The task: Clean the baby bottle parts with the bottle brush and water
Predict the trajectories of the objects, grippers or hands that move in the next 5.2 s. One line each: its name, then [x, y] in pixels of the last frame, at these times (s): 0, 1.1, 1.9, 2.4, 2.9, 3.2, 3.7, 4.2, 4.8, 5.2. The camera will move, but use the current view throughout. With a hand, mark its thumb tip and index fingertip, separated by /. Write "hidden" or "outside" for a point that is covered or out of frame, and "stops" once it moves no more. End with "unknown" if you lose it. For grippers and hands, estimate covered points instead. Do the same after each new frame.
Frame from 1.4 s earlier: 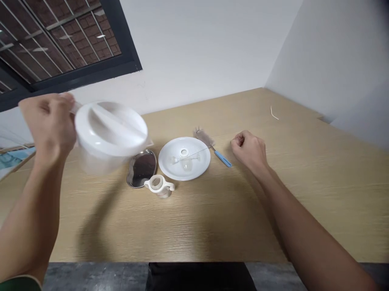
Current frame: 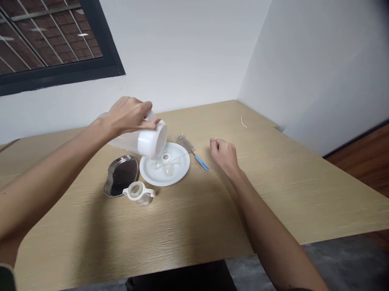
clear plastic pitcher with white lid: [139, 139] [145, 139] [152, 149] [142, 140] [143, 154] [159, 143] [132, 141] [155, 149] [126, 138] [136, 149]
left hand: [157, 121]/[145, 119] [163, 120]/[148, 120] [173, 130]/[156, 126] [160, 119]/[147, 118] [161, 134]/[147, 132] [175, 120]/[165, 121] [150, 119]/[138, 121] [174, 128]/[161, 126] [141, 113]/[131, 116] [154, 123]/[141, 125]
right hand: [211, 140]/[212, 151] [211, 144]/[213, 151] [211, 140]/[222, 148] [207, 143]/[212, 147] [207, 144]/[212, 149] [207, 144]/[213, 150] [207, 145]/[215, 153] [207, 145]/[214, 153] [211, 148]/[215, 153] [211, 148]/[216, 153]

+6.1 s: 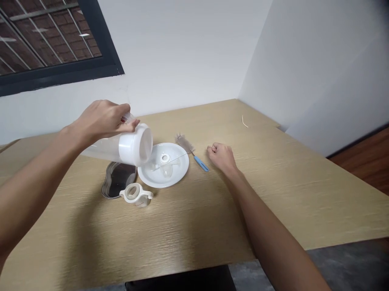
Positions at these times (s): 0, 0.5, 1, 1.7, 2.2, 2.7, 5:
clear plastic pitcher with white lid: [119, 146] [156, 145] [118, 143] [151, 146] [121, 151] [143, 143] hidden
left hand: [136, 121]/[122, 123] [174, 123]/[163, 121] [135, 121]/[119, 122] [169, 125]/[159, 124] [135, 126]/[117, 128] [157, 120]/[143, 121] unknown

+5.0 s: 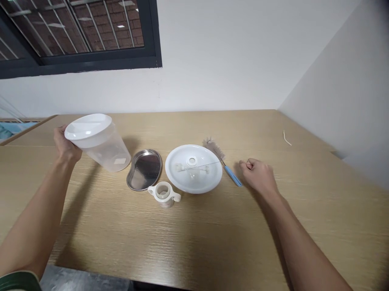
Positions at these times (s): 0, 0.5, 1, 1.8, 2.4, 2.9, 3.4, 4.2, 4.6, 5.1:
bottle brush with blue handle: [223, 162] [223, 162] [223, 162] [223, 162] [221, 159] [222, 154] [224, 139] [194, 160] stops
clear dome bottle cap: [194, 175] [194, 175] [194, 175] [192, 173] [191, 170] [180, 161] [156, 156] [153, 164] stops
right hand: [242, 162]/[252, 171] [242, 159]/[244, 161] [241, 163]/[241, 163] [238, 159]/[240, 172] [227, 170]/[234, 175] [231, 164]/[232, 167] [236, 155]/[239, 156] [210, 176]/[204, 166] [208, 178]/[202, 169] [209, 176]/[204, 170]

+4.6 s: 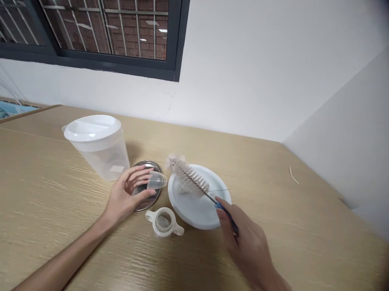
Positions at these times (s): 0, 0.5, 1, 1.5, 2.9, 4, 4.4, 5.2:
bottle brush with blue handle: [201, 188] [203, 188] [191, 198] [194, 197] [205, 187] [202, 188] [200, 189] [194, 198]
clear dome bottle cap: [157, 181] [156, 180] [154, 181] [152, 181] [152, 179] [153, 179] [154, 179] [149, 177]
left hand: [155, 191]/[144, 168] [155, 191]/[148, 170] [151, 192]/[147, 173] [145, 189]/[146, 174] [152, 189]/[146, 174] stops

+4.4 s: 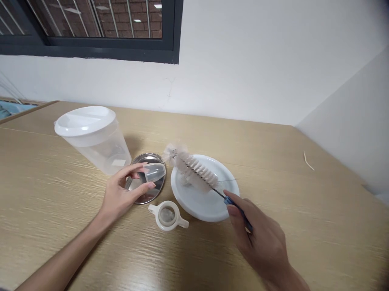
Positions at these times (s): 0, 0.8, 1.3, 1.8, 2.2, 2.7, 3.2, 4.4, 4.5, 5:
bottle brush with blue handle: [204, 180] [198, 191] [201, 185] [201, 185] [198, 188] [198, 188] [205, 179] [199, 186] [200, 184] [203, 182]
clear dome bottle cap: [154, 172] [149, 170] [150, 171] [152, 171] [152, 171] [152, 172] [150, 172] [149, 167] stops
left hand: [153, 181]/[146, 166] [151, 183]/[146, 160] [152, 183]/[141, 159] [151, 183]/[142, 162] [150, 183]/[140, 163] [150, 184]/[140, 166] [148, 180]/[145, 161] [144, 175]/[144, 168] [142, 173]/[145, 169] [139, 168]/[146, 172]
right hand: [231, 205]/[224, 193] [227, 213]/[219, 198] [228, 209]/[221, 196] [227, 208]/[220, 195] [224, 208]/[219, 195] [225, 210]/[219, 197] [228, 204]/[222, 193] [227, 210]/[219, 196] [228, 208]/[219, 194] [230, 208]/[223, 194]

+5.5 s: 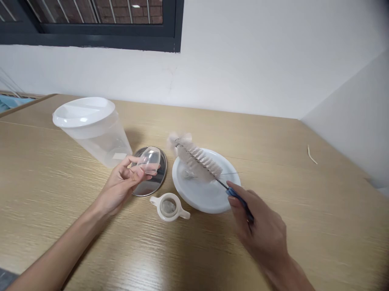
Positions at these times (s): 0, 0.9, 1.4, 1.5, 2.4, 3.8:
bottle brush with blue handle: [209, 172] [203, 178] [204, 173] [201, 176] [202, 176] [185, 194]
clear dome bottle cap: [150, 159] [149, 157] [145, 156] [147, 157] [142, 165] [145, 179]
left hand: [146, 167]/[144, 164] [142, 162]/[151, 159] [136, 156]/[153, 162] [138, 156]/[153, 163] [148, 172]/[147, 159] [153, 196]/[150, 168]
right hand: [232, 198]/[228, 184] [228, 203]/[221, 189] [230, 199]/[224, 186] [229, 202]/[222, 188] [229, 201]/[221, 187] [220, 209]/[217, 205]

